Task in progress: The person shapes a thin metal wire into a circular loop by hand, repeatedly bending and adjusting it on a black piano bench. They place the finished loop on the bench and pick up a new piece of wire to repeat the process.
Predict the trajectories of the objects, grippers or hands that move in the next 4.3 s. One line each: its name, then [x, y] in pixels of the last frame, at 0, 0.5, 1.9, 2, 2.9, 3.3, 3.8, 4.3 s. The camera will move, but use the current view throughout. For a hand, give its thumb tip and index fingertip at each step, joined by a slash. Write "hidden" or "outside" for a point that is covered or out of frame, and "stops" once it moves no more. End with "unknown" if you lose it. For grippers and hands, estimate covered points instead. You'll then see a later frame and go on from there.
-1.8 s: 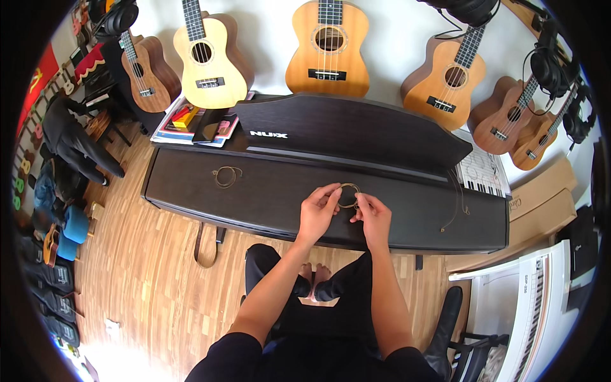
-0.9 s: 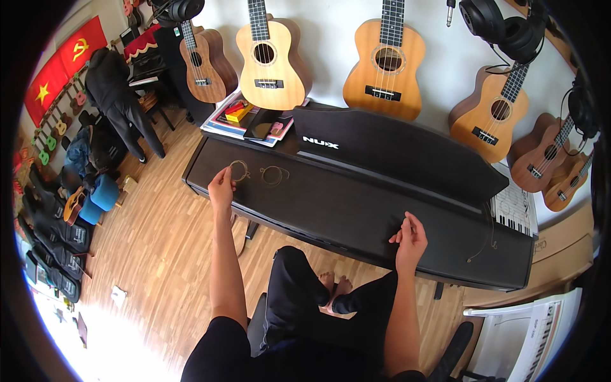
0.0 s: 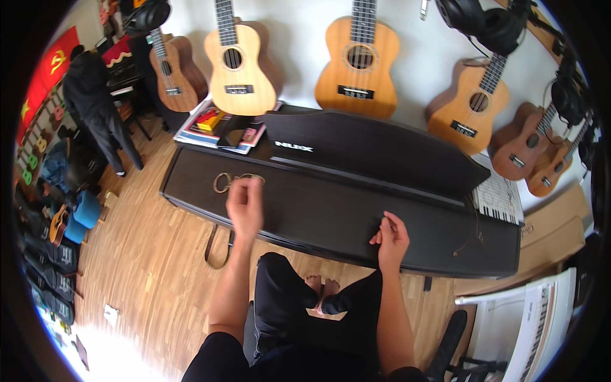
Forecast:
thin bronze wire string: [476, 210] [476, 210] [473, 204] [473, 198] [511, 121] [522, 129] [511, 134] [494, 131]
left hand: [256, 180]/[258, 187] [358, 221]/[351, 223] [361, 221]/[352, 224] [360, 220]/[351, 223] [394, 194]/[384, 195] [436, 122]/[431, 104] [393, 83]/[384, 81] [360, 70]/[352, 68]
right hand: [385, 221]/[385, 212] [371, 222]/[370, 217] [475, 204]/[478, 207] [476, 197]/[477, 202] [528, 145]/[518, 141] [556, 173]/[546, 162] [590, 226]/[583, 207] [583, 227]/[578, 213]

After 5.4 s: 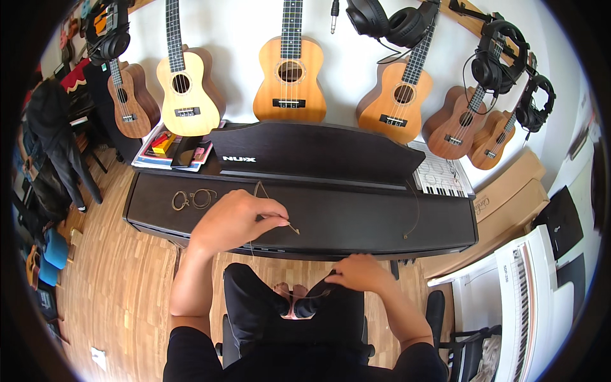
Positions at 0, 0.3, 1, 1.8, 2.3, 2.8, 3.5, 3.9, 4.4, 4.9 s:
thin bronze wire string: [258, 196] [283, 254] [294, 231] [319, 219] [315, 233] [309, 203] [311, 214] [313, 234] [308, 213] [311, 204]
left hand: [285, 222]/[283, 217] [317, 225]/[314, 221] [311, 229]/[311, 227] [317, 235]/[319, 230] [312, 241]/[309, 247] [296, 202]/[302, 210] [311, 242]/[308, 245] [301, 228]/[300, 232] [293, 207]/[295, 216] [296, 202]/[300, 206]
right hand: [332, 276]/[338, 269] [319, 218]/[312, 211] [325, 226]/[331, 241] [327, 196]/[318, 189] [312, 226]/[309, 226] [332, 199]/[318, 203] [305, 226]/[301, 222] [328, 239]/[316, 256] [327, 221]/[311, 227] [330, 212]/[317, 217]

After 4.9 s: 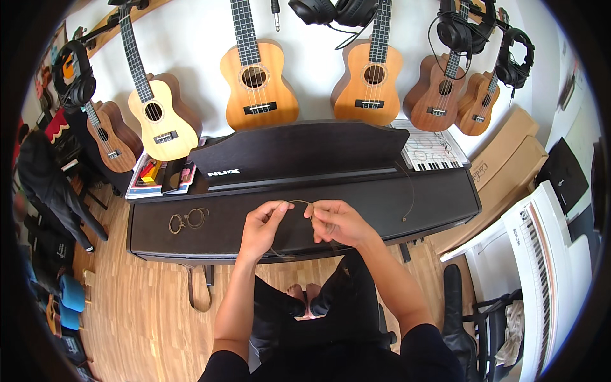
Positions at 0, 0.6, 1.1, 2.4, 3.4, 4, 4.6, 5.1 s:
thin bronze wire string: [299, 204] [301, 232] [301, 239] [319, 238] [322, 223] [322, 249] [329, 219] [328, 264]
left hand: [284, 205]/[290, 208] [284, 233]/[285, 231] [266, 240]/[268, 241] [305, 264]/[307, 238] [328, 246]/[330, 244] [313, 241]/[320, 241] [328, 242]/[333, 239] [312, 259]/[317, 257]
right hand: [318, 209]/[306, 216] [315, 233]/[314, 239] [334, 240]/[334, 248] [341, 227]/[345, 238] [314, 229]/[309, 223] [334, 246]/[325, 259] [316, 226]/[310, 212] [341, 270]/[337, 278]

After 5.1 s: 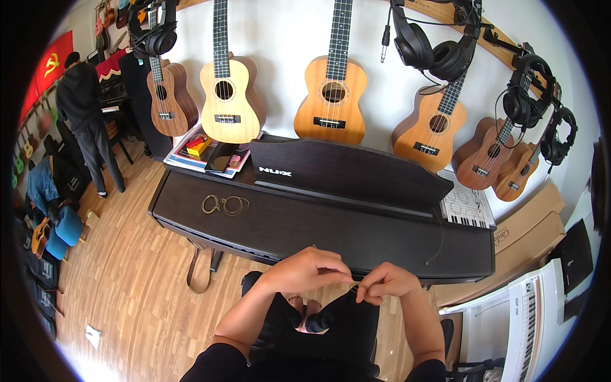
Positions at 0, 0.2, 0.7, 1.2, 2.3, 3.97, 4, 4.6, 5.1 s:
thin bronze wire string: [357, 285] [362, 265] [367, 235] [356, 270] [356, 234] [345, 231] stops
left hand: [346, 276]/[350, 276] [355, 251]/[364, 250] [353, 270]/[354, 270] [346, 254]/[352, 250] [344, 245]/[350, 242] [336, 231]/[339, 233] [337, 231]/[340, 233] [335, 229]/[338, 221] [342, 231]/[342, 222]
right hand: [367, 293]/[359, 300] [384, 266]/[368, 274] [351, 246]/[349, 236] [370, 269]/[361, 289] [373, 229]/[362, 236] [356, 225]/[346, 230] [356, 224]/[347, 229] [356, 228]/[346, 230] [362, 228]/[351, 231]

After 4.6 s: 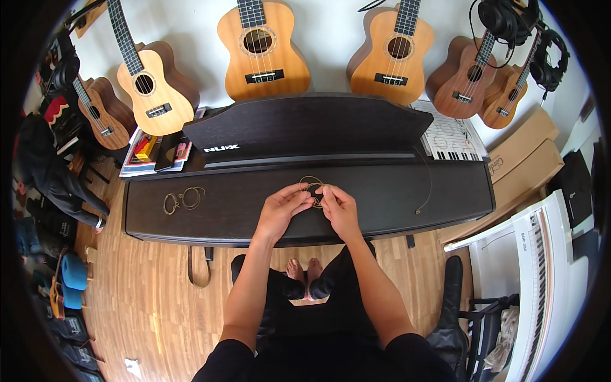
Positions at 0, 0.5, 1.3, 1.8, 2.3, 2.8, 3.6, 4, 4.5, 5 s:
thin bronze wire string: [314, 193] [319, 194] [317, 196] [318, 196] [318, 197] [324, 197] [320, 193] [317, 198] [326, 194] [328, 194]
left hand: [303, 195]/[306, 184] [312, 195]/[311, 184] [304, 199]/[310, 197] [314, 197]/[309, 189] [314, 201]/[315, 192] [311, 226]/[314, 219] [319, 199]/[315, 201] [316, 199]/[309, 200] [322, 207]/[322, 200] [322, 217]/[322, 203]
right hand: [327, 188]/[317, 192] [334, 187]/[323, 193] [332, 187]/[322, 193] [329, 189]/[320, 196] [331, 188]/[322, 195] [336, 185]/[326, 191] [332, 186]/[322, 192] [329, 188]/[319, 192] [339, 185]/[327, 187] [338, 185]/[327, 187]

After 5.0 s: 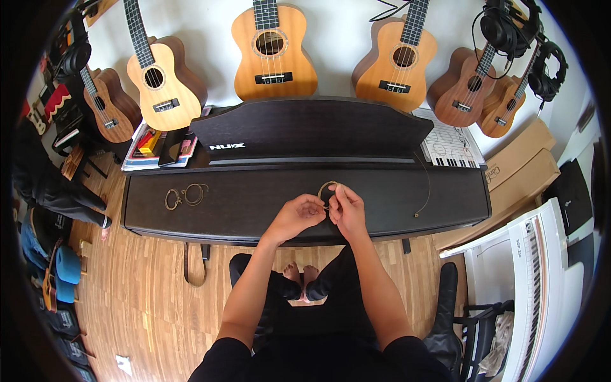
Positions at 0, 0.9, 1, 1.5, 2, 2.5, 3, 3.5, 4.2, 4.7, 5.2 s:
thin bronze wire string: [329, 195] [322, 194] [321, 194] [320, 194] [315, 189] [318, 187] [319, 184] [316, 187] [313, 181] [310, 180] [307, 179]
left hand: [323, 217]/[323, 204] [313, 193]/[319, 198] [311, 193]/[318, 195] [311, 193]/[317, 192] [303, 189]/[312, 189] [307, 189]/[315, 191] [310, 189]/[317, 191] [308, 190]/[316, 191] [306, 189]/[313, 187] [304, 188]/[311, 186] [303, 186]/[306, 180]
right hand: [340, 186]/[329, 188] [334, 188]/[324, 187] [333, 188]/[323, 187] [330, 191]/[324, 184] [321, 200]/[317, 190] [325, 197]/[322, 189] [327, 195]/[325, 185] [325, 195]/[323, 185] [322, 198]/[323, 185] stops

